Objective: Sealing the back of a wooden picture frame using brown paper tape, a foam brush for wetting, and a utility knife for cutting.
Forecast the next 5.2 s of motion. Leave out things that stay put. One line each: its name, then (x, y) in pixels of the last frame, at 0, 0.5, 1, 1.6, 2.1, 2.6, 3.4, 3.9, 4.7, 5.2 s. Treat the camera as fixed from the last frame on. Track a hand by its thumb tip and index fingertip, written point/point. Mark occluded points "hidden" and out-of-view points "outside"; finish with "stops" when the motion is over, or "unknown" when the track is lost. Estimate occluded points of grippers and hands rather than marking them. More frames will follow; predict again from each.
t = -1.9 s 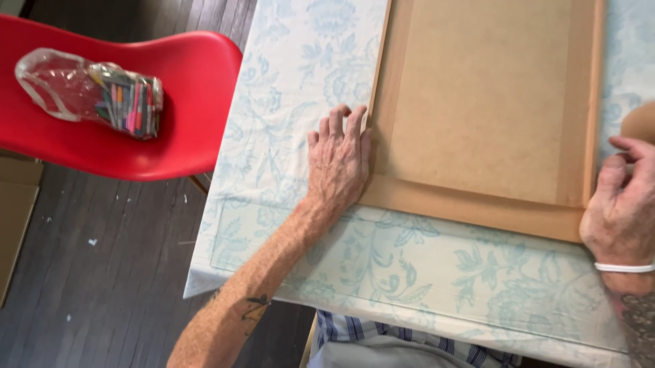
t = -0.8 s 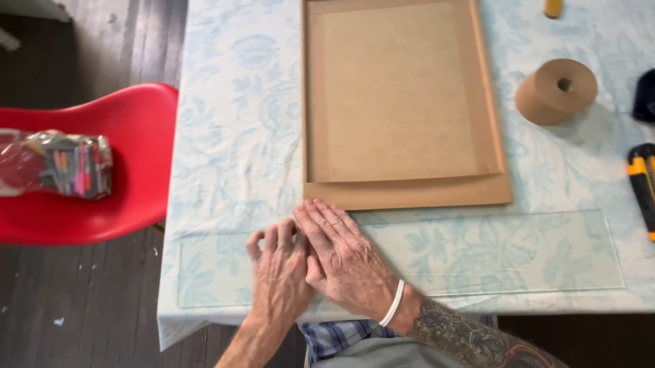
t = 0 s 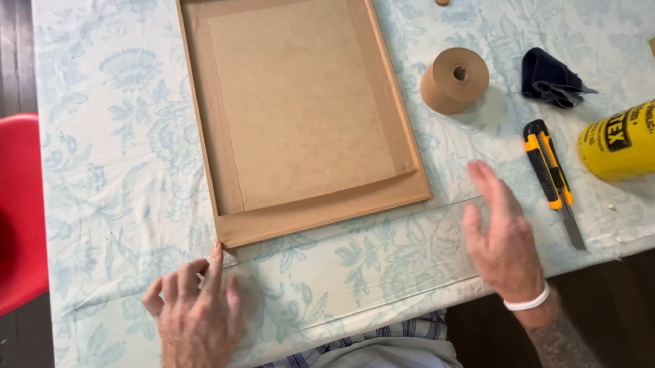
left hand: (236, 281)/(218, 246) (193, 173)/(189, 156) (197, 169)/(180, 146) (159, 166)/(149, 143) (194, 181)/(171, 152) (165, 190)/(149, 158) (198, 158)/(180, 136) (197, 161)/(192, 141) (191, 174)/(184, 155) (196, 211)/(180, 185)
right hand: (470, 203)/(481, 162) (414, 122)/(410, 103) (414, 113)/(409, 103) (421, 110)/(412, 104) (417, 112)/(411, 102) (417, 113)/(416, 99) (422, 95)/(415, 94) (421, 100)/(414, 99) (425, 110)/(421, 100) (422, 141)/(415, 122)

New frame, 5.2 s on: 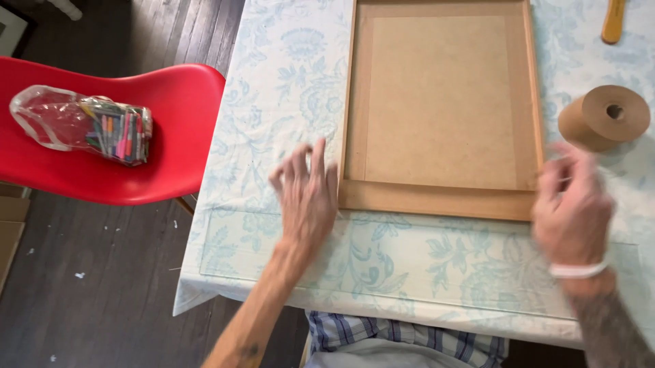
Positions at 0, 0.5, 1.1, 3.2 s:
left hand: (331, 165)/(325, 141) (341, 244)/(342, 210) (342, 239)/(342, 213) outside
right hand: (556, 168)/(554, 149) (379, 258)/(382, 215) (599, 270)/(642, 230) unknown

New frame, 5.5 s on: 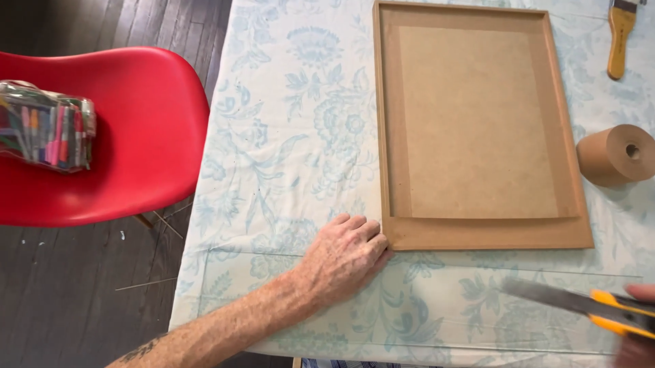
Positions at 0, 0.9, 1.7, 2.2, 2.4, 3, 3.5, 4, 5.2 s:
yellow and black utility knife: (614, 312) (411, 303) (404, 305) (404, 307) (407, 306) (409, 323) (412, 332) (432, 340) (596, 349)
left hand: (391, 249)/(375, 246) (382, 237)/(375, 219) (380, 240)/(378, 215) (370, 236)/(375, 225) (379, 239)/(372, 222) (374, 235)/(368, 228) (379, 237)/(369, 225) (380, 249)/(368, 229) (576, 226)/(559, 232)
right hand: (597, 299)/(620, 280) (383, 284)/(398, 278) (375, 285)/(389, 273) (375, 286)/(388, 272) (375, 286)/(390, 270) (376, 308)/(393, 295) (378, 323)/(397, 314) (401, 355)/(427, 332) (578, 361)/(568, 320)

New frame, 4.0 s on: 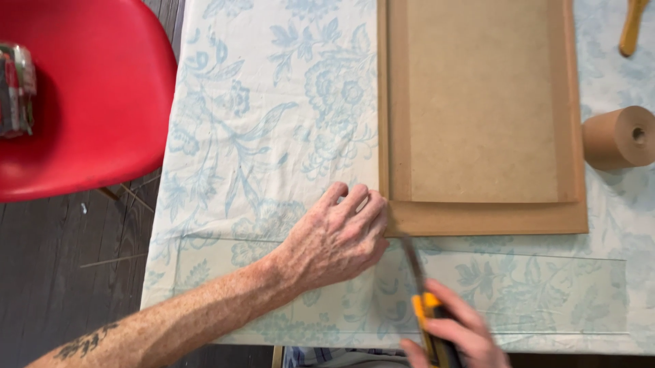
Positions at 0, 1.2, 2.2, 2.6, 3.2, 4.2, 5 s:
yellow and black utility knife: (432, 322) (605, 330) (624, 321) (622, 315) (594, 300) (605, 329) outside
left hand: (386, 232)/(374, 210) (583, 208)/(567, 214) (539, 233)/(568, 205) (552, 214)/(562, 206) (560, 207)/(560, 206) (563, 206)/(565, 206) (456, 197)/(443, 171)
right hand: (404, 341)/(435, 319) (574, 341)/(570, 302) (582, 299)/(599, 278) (573, 296)/(601, 277) (547, 278)/(585, 266) (553, 321)/(590, 301) outside

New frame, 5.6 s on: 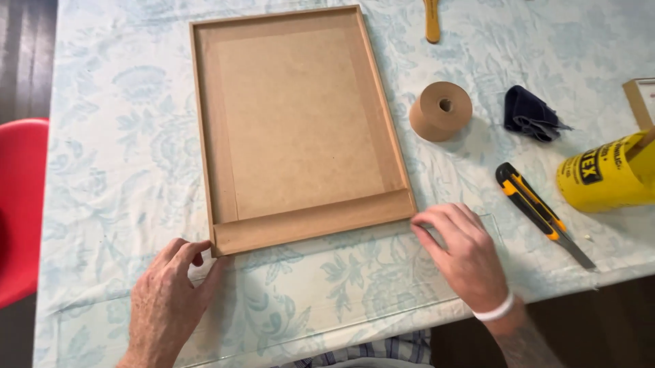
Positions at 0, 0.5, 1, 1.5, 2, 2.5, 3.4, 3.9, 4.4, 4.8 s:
left hand: (222, 262)/(209, 251) (231, 261)/(215, 254) (239, 256)/(222, 250) (230, 259)/(216, 259) (227, 255)/(224, 249) (234, 256)/(228, 255) (228, 262)/(228, 251) (217, 261)/(222, 260) (223, 259)/(217, 263) (225, 264)/(219, 264)
right hand: (416, 229)/(419, 223) (405, 223)/(405, 217) (325, 237)/(324, 234) (234, 255)/(227, 251) (258, 250)/(250, 251) (403, 229)/(408, 220) (345, 237)/(344, 234) (262, 252)/(258, 249) (346, 241)/(344, 237) (408, 231)/(412, 226)

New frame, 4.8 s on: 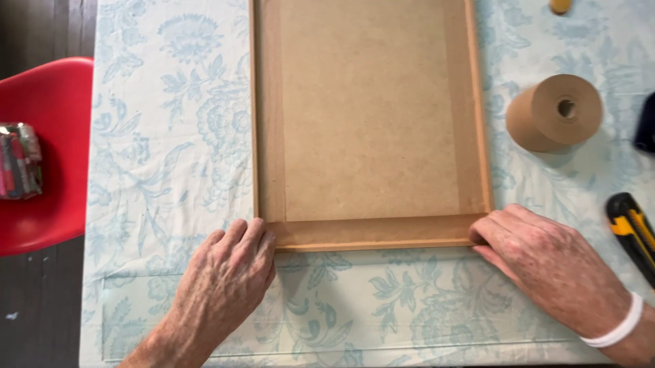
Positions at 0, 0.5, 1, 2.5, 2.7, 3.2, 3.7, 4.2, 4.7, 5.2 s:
dark blue folded cloth: (646, 125) (646, 125) (646, 125) (532, 109) (348, 210) (280, 213) (261, 215) (332, 213) (481, 204) (517, 203)
left hand: (267, 254)/(260, 253) (308, 251)/(303, 250) (319, 248)/(314, 252) (329, 298)/(296, 251) (331, 296)/(293, 251) (332, 298)/(294, 253) (341, 302)/(298, 260) (338, 303)/(292, 256) (325, 302)/(288, 256) (301, 270)/(289, 253)
right hand: (478, 251)/(486, 247) (401, 250)/(404, 245) (362, 253)/(360, 249) (476, 168)/(457, 165) (362, 233)/(326, 238) (294, 242)/(275, 236) (270, 239)/(247, 231) (335, 239)/(322, 239) (484, 228)/(464, 232) (523, 218)/(494, 201)

